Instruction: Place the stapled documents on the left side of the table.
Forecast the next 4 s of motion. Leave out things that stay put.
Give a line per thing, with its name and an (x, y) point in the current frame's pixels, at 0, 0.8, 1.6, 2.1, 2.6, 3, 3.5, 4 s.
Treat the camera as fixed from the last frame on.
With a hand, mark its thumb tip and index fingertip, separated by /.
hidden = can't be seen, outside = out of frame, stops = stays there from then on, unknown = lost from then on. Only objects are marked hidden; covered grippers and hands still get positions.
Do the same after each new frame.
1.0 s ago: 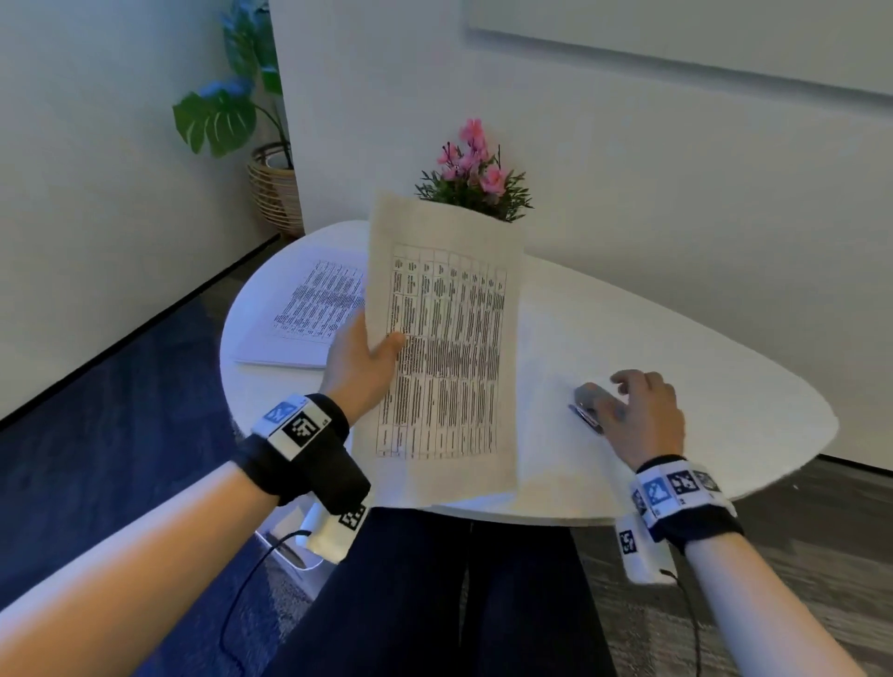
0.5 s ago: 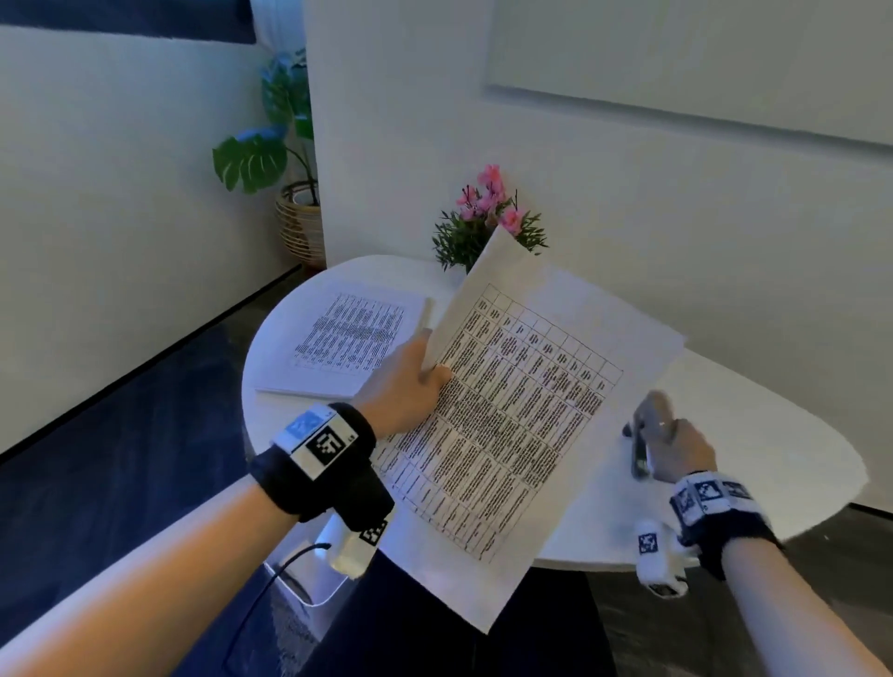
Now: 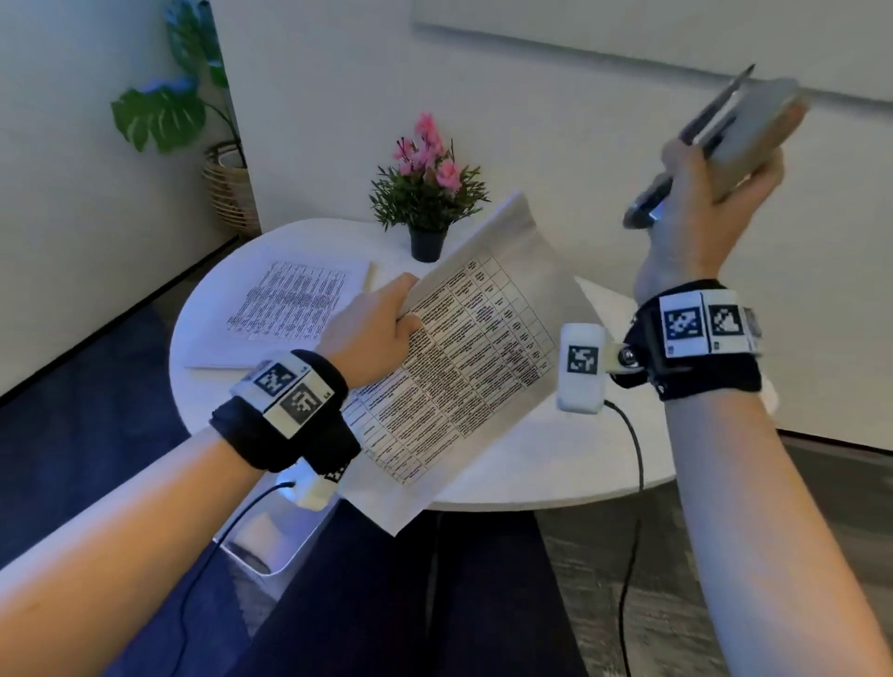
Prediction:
printed paper documents: (446, 366) (449, 398) (288, 247) (249, 293) (270, 286) (275, 299) stops
gray stapler: (719, 147) (585, 189) (534, 326) (515, 374) stops
left hand: (418, 313)/(425, 293) (429, 328)/(441, 314) (233, 211)/(234, 193) (168, 273)/(165, 268) (219, 404)/(190, 388) stops
right hand: (671, 146)/(728, 139) (563, 155)/(553, 185) (456, 328)/(476, 331) (333, 313)/(327, 310) (314, 312)/(316, 313) (339, 331)/(357, 315) (330, 337)/(348, 325) (277, 366)/(286, 341)

